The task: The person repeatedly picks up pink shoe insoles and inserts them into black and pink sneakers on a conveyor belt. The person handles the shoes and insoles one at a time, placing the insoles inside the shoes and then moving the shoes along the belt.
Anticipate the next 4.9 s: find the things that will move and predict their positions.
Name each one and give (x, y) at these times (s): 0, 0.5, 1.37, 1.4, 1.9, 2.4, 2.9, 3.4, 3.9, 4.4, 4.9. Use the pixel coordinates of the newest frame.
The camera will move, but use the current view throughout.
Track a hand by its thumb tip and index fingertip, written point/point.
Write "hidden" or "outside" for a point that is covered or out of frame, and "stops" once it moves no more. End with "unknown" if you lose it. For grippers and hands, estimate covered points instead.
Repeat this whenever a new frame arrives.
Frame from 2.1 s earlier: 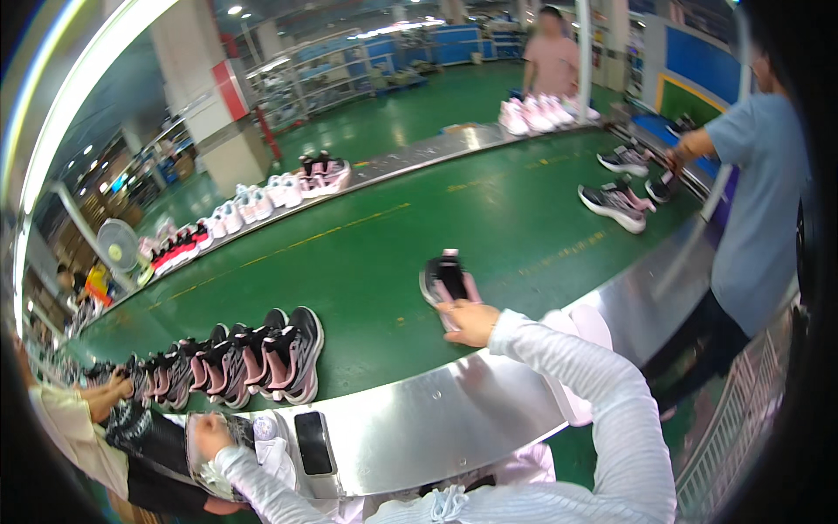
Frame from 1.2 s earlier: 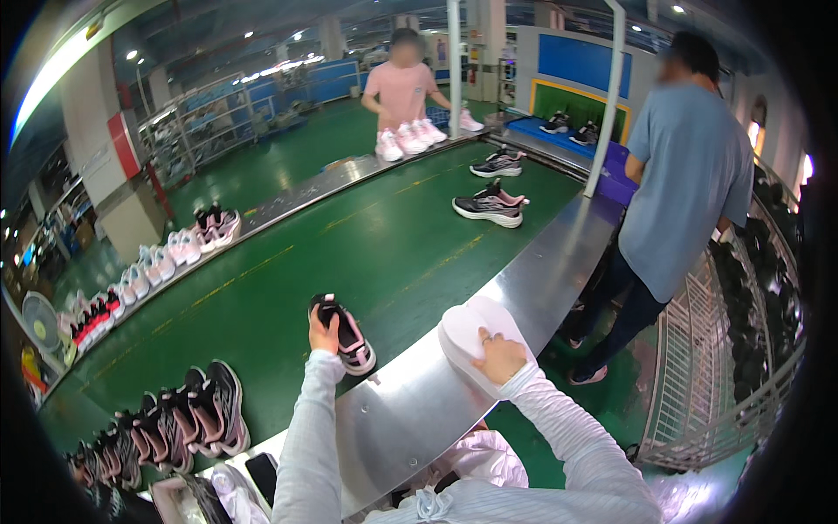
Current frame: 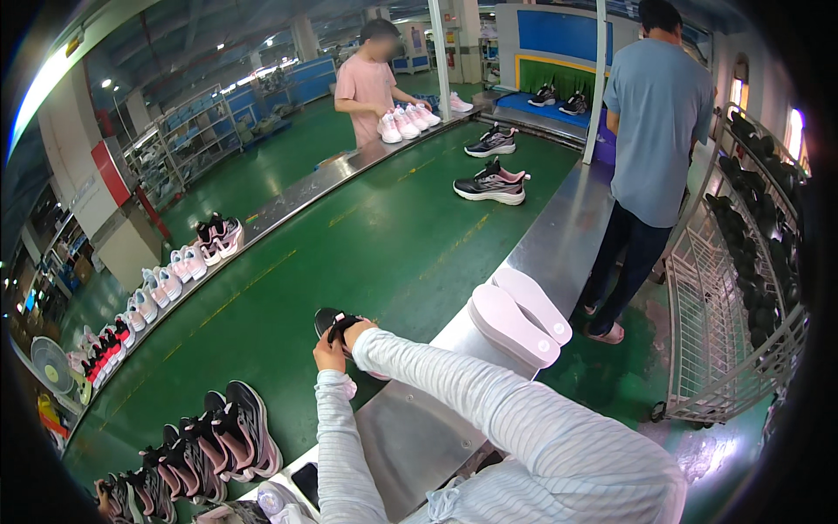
black and pink sneaker: (340, 331) (339, 333) (337, 349) (338, 349) (331, 371) (338, 357) (335, 360) (311, 360) stops
black and pink sneaker: (491, 186) (491, 186) (491, 186) (491, 186) (483, 195) (429, 250) (369, 332) (369, 332) (369, 332) (366, 343) (345, 335)
pink insole: (533, 303) (533, 303) (533, 303) (533, 303) (533, 303) (533, 303) (533, 303) (540, 291) (549, 281) (389, 322) hidden
left hand: (337, 333)/(335, 326) (329, 337)/(327, 326) (334, 367)/(330, 366) (334, 370)/(329, 369) (341, 405)/(332, 403) (316, 348)/(320, 346) (313, 339)/(318, 338) (270, 401)/(273, 409) outside (341, 317)/(328, 312) (340, 324)/(333, 323)
right hand: (341, 345)/(348, 340) (335, 353)/(338, 347) (464, 214)/(463, 216) (466, 213)/(465, 212) (499, 203)/(499, 195) (424, 276)/(421, 245) (489, 298)/(476, 270) (537, 304)/(541, 269) (547, 285)/(549, 252) (391, 332)/(386, 332) (342, 345)/(350, 341)

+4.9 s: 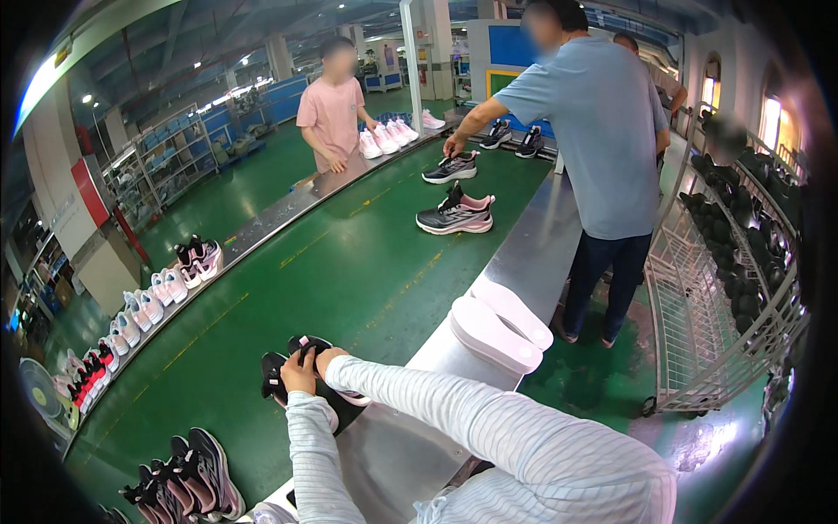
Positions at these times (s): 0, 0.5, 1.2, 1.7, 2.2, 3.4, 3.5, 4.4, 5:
black and pink sneaker: (274, 376) (274, 376) (274, 376) (274, 376) (267, 396) (260, 418) stops
black and pink sneaker: (318, 359) (313, 361) (321, 382) (322, 389) (306, 393) (290, 397) stops
black and pink sneaker: (456, 215) (456, 215) (456, 215) (448, 225) (368, 303) (354, 341) (354, 341) (338, 338) (339, 346)
pink insole: (513, 313) (513, 313) (513, 313) (513, 313) (513, 313) (470, 298) (453, 297) hidden hidden
left hand: (312, 349)/(306, 348) (302, 356)/(297, 354) (314, 392)/(308, 394) (307, 409)/(300, 407) (263, 389)/(270, 391) outside outside (329, 328)/(327, 337) (331, 344)/(326, 338)
right hand: (316, 369)/(324, 364) (312, 381)/(314, 373) (410, 318)/(398, 317) (467, 231)/(468, 221) (370, 347)/(351, 320) (490, 319)/(485, 298) (481, 318)/(476, 301) (338, 345)/(344, 341) (339, 352)/(343, 350)

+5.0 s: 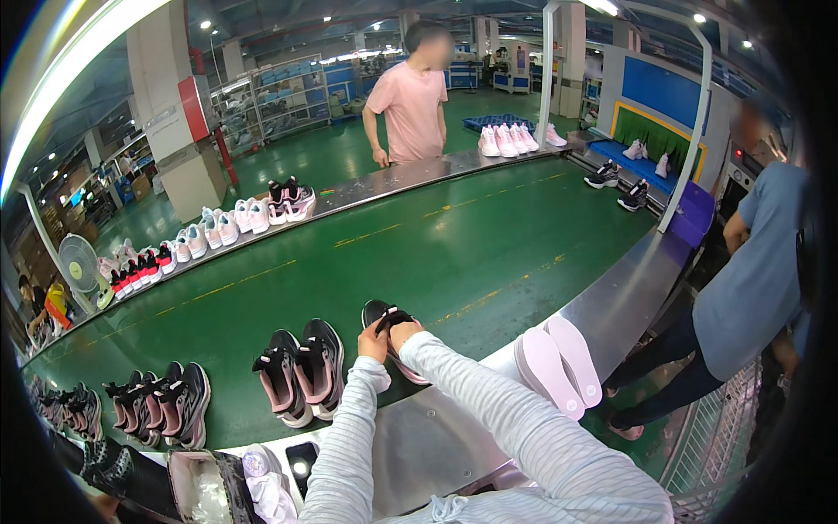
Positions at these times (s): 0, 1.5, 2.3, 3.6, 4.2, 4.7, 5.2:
black and pink sneaker: (392, 330) (386, 343) (367, 361) (354, 351) stops
black and pink sneaker: hidden (582, 222) (512, 251) (418, 327) (418, 327) (418, 327) (405, 334)
pink insole: (575, 358) (575, 358) (575, 358) (573, 331) (586, 321) (467, 313) hidden
left hand: (385, 325)/(382, 319) (373, 363)/(368, 357) (341, 357)/(337, 347) (350, 327)/(348, 329) (219, 462)/(224, 470) (354, 377)/(340, 356) (377, 316)/(371, 299)
right hand: (389, 336)/(394, 336) (555, 227)/(551, 224) (485, 281)/(487, 270) (576, 355)/(589, 328) (587, 322)/(592, 325) (464, 319)/(468, 322) (400, 327)/(407, 326)

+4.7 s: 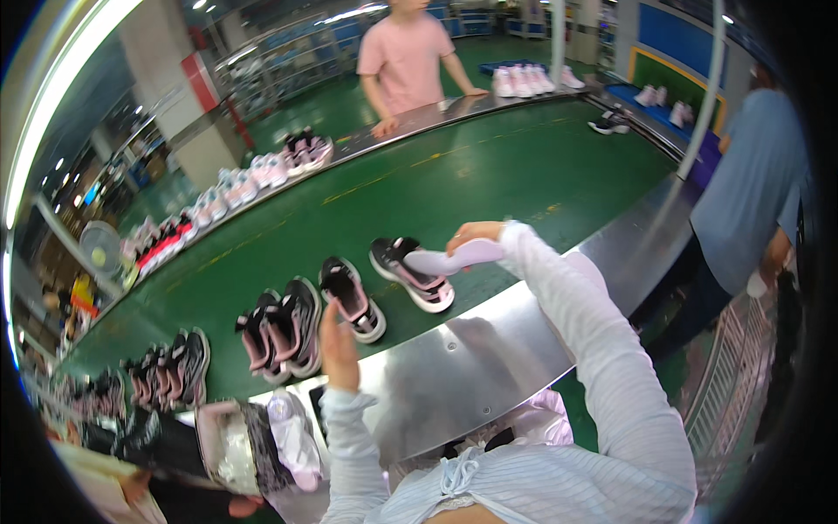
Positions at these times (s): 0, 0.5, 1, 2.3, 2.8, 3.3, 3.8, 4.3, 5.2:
black and pink sneaker: (352, 299) (352, 299) (352, 299) (352, 299) (352, 299) (317, 308) (311, 308) (308, 324) (304, 331)
black and pink sneaker: (411, 274) (402, 281) (364, 274) (370, 298) (367, 309) (357, 303) (355, 304) (351, 306) (339, 313)
black and pink sneaker: hidden hidden hidden (611, 155) (611, 155) (588, 160) (574, 162) (447, 259) (433, 262)
left hand: (343, 327)/(331, 307) (372, 265)/(366, 248) (368, 282)/(362, 253) (364, 307)/(360, 306) (353, 323)/(347, 323) (336, 290)/(343, 296) (330, 296)/(336, 297) (326, 288)/(334, 290) (236, 468)/(224, 468)
right hand: (451, 263)/(457, 267) (394, 274)/(402, 273) (372, 289)/(381, 286) (499, 365)/(497, 356) (551, 297)/(543, 291) (601, 152)/(602, 143) (566, 166)/(570, 158) (474, 293)/(468, 284) (579, 313)/(583, 271)

